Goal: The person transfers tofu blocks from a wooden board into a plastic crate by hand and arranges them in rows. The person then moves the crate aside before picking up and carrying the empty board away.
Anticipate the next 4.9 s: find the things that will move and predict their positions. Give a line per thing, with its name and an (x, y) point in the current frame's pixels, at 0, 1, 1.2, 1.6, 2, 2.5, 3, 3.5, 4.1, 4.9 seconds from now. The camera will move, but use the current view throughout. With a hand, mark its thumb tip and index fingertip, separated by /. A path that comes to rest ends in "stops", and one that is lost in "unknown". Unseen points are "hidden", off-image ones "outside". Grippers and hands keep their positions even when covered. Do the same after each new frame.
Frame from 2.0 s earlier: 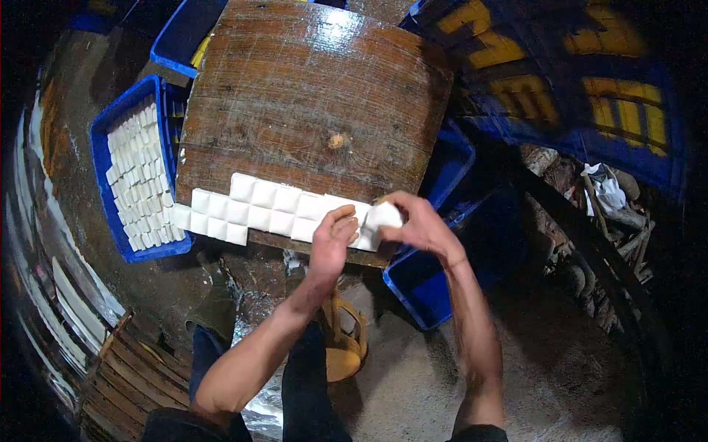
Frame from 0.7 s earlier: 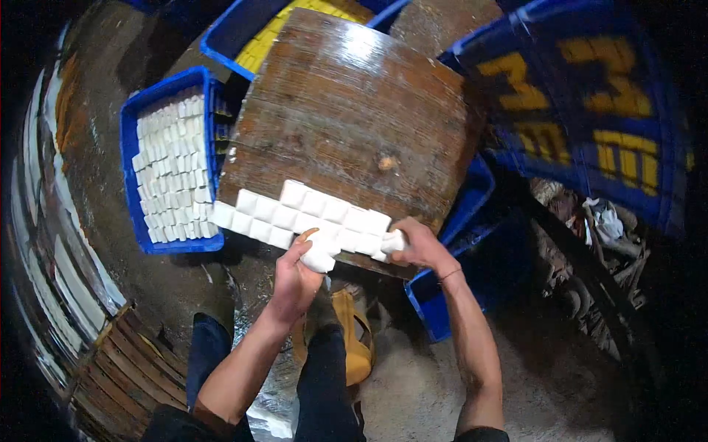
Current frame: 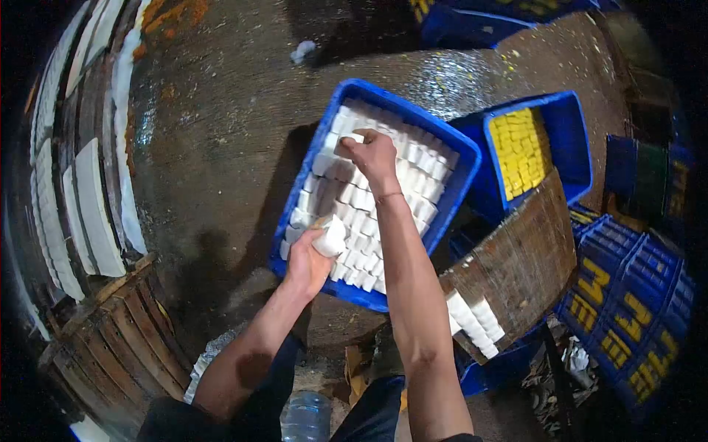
handful of white tofu blocks: (329, 236) (361, 139) (366, 155) hidden hidden hidden hidden hidden hidden hidden
handful of white tofu blocks: hidden hidden (525, 339) (496, 352) (501, 361) (507, 365) (519, 364) (519, 358) (469, 294) (385, 165)
handful of white tofu blocks: hidden hidden hidden (473, 335) (473, 335) (473, 335) (474, 335) (469, 331) (473, 295) hidden
left hand: (320, 227)/(334, 216) (366, 135)/(365, 126) (364, 159)/(366, 147) (360, 157)/(365, 144) (463, 240)/(471, 220) (498, 350)/(495, 344) (502, 335)/(501, 331) (499, 327)/(497, 324) (434, 264)/(442, 260) (366, 149)/(389, 161)
right hand: (345, 141)/(356, 134) (369, 154)/(370, 150) (446, 224)/(451, 209) (500, 354)/(501, 355) (496, 355)/(498, 353) (494, 357)/(500, 352) (490, 346)/(492, 346) (481, 340)/(488, 340) (498, 315)/(497, 284) (380, 186)/(385, 167)

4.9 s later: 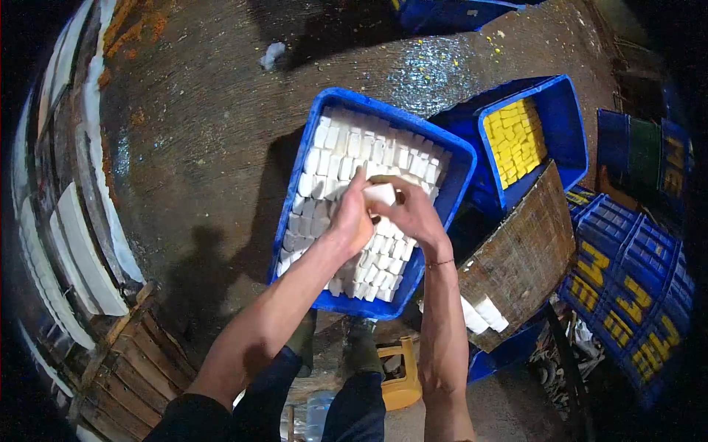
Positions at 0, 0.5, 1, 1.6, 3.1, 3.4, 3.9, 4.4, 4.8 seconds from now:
handful of white tofu blocks: (377, 194) (410, 186) hidden hidden hidden hidden hidden hidden hidden
handful of white tofu blocks: (496, 320) (496, 320) (496, 322) (490, 318) (460, 310) (458, 311) (451, 304) (383, 252) (382, 217)
handful of white tofu blocks: hidden hidden hidden hidden (492, 330) (496, 321) (489, 324) (440, 207) (413, 191)
left hand: (354, 169)/(380, 177) (389, 172)/(391, 161) (396, 189)/(395, 172) (498, 280)/(503, 268) (481, 311)/(483, 307) (480, 312)/(481, 307) (471, 303)/(474, 299) (382, 247)/(393, 240) (376, 204)/(386, 200)
right hand: (373, 210)/(376, 185) (404, 183)/(403, 170) (512, 325)/(515, 326) (499, 324)/(502, 322) (492, 332)/(498, 320) (494, 325)/(500, 312) (487, 332)/(491, 315) (439, 206)/(438, 193) (422, 190)/(436, 174)

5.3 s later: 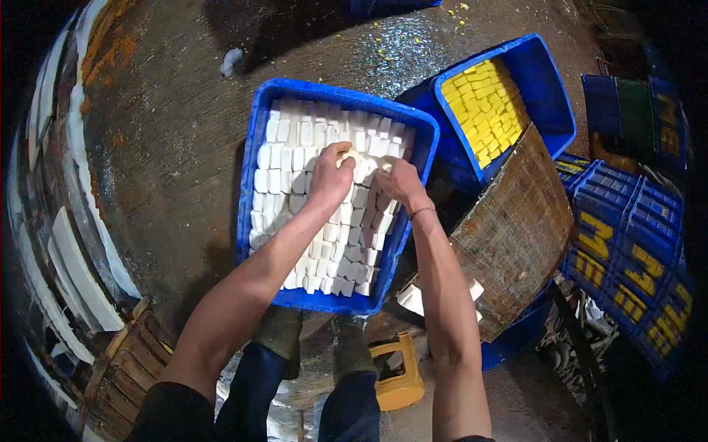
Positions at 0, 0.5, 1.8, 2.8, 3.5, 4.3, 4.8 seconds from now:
handful of white tofu blocks: hidden (481, 295) (402, 183) hidden hidden hidden hidden
handful of white tofu blocks: hidden hidden hidden (470, 317) (444, 321) (415, 313) (368, 297)
left hand: (353, 157)/(349, 145) (400, 185)/(396, 169) (394, 192)/(399, 163) (455, 266)/(468, 241) (447, 306)/(452, 300) (408, 299)/(420, 296) (353, 281)/(370, 275)
right hand: (379, 172)/(384, 163) (494, 272)/(501, 254) (450, 193)/(452, 175) (470, 318)/(479, 314) (472, 316)/(481, 305) (448, 315)/(463, 296) (460, 303)/(455, 280)

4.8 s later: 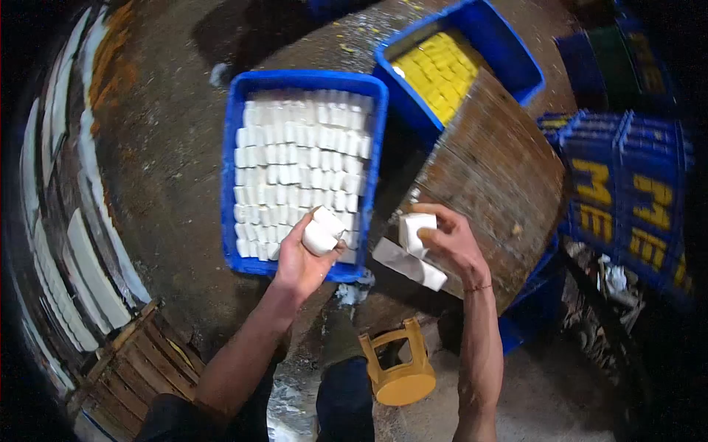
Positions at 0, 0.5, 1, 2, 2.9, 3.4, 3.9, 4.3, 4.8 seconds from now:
handful of white tofu blocks: (322, 232) (228, 175) (250, 109) hidden hidden hidden hidden hidden hidden
handful of white tofu blocks: (417, 232) (253, 116) hidden hidden hidden hidden hidden hidden hidden
handful of white tofu blocks: (431, 277) hidden hidden (427, 276) (418, 276) (352, 264) (324, 281) (291, 252) (246, 176)
handful of white tofu blocks: hidden hidden hidden (402, 250) (402, 250) (399, 254) (382, 262) (387, 247) (285, 111)
left hand: (304, 215)/(322, 210) (213, 170)/(226, 159) (218, 110)/(238, 114) (306, 132)/(301, 110) (413, 270)/(413, 260) (343, 247)/(352, 243) (315, 263)/(321, 261) (278, 236)/(288, 231) (238, 166)/(250, 160)
right hand: (420, 232)/(414, 212) (239, 110)/(254, 108) (251, 112)/(263, 102) (435, 278)/(448, 278) (414, 288)/(431, 269) (413, 261)/(419, 246) (389, 269)/(380, 251) (389, 252)/(381, 230) (279, 105)/(294, 104)

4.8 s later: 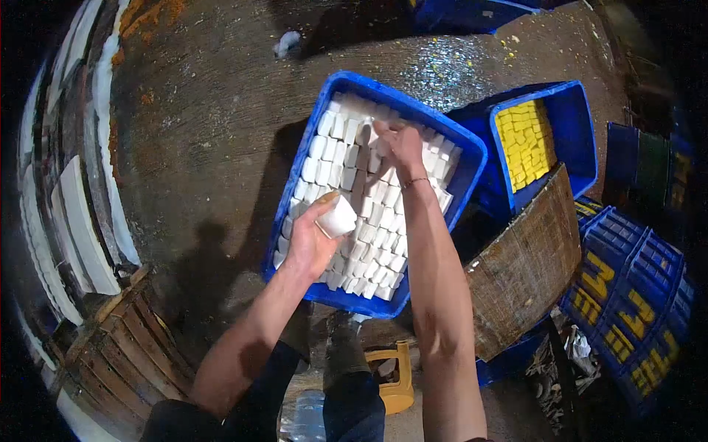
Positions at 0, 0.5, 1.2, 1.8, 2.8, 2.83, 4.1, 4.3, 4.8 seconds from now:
blue plastic crate of white tofu: (373, 196) (373, 196) (373, 196) (373, 196) (358, 193) (357, 191) (358, 232) (369, 244) (377, 259)
yellow plastic stool: (389, 379) (389, 379) (389, 379) (389, 379) (389, 379) (389, 379) (404, 375) (390, 385) (303, 397)
handful of white tofu blocks: (336, 217) (402, 146) hidden hidden hidden hidden hidden hidden hidden
white tofu block: (440, 321) (440, 321) (443, 319) (446, 207) hidden hidden hidden hidden hidden
left hand: (327, 201)/(338, 193) (385, 119)/(380, 131) (415, 162)/(420, 144) (374, 160)/(369, 133) (288, 202)/(280, 181) (287, 200)/(279, 179) (300, 305)/(280, 290) (312, 289)/(281, 260) (423, 214)/(428, 159)
right hand: (377, 128)/(388, 129) (404, 156)/(408, 146) (459, 317)/(476, 308) (464, 215)/(462, 200) (363, 296)/(379, 297) (361, 295)/(377, 298) (411, 404)/(409, 404) (389, 424)/(388, 425) (312, 408)/(308, 408)

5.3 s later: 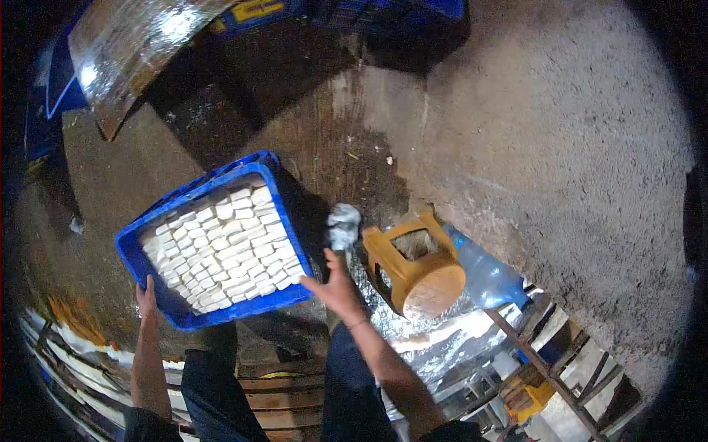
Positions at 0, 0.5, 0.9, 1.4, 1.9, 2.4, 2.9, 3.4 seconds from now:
blue plastic crate of white tofu: (218, 243) (225, 235) (306, 148) (383, 115) (383, 115) (383, 115) (383, 115) hidden
left hand: (149, 276)/(147, 274) (152, 275)/(157, 280) (242, 231)/(240, 228) (363, 228)/(356, 228) (91, 110)/(87, 135) (71, 94)/(90, 93) unknown
right hand: (312, 271)/(330, 249) (314, 244)/(321, 233) (415, 115)/(422, 103) (454, 146)/(457, 137) outside unknown

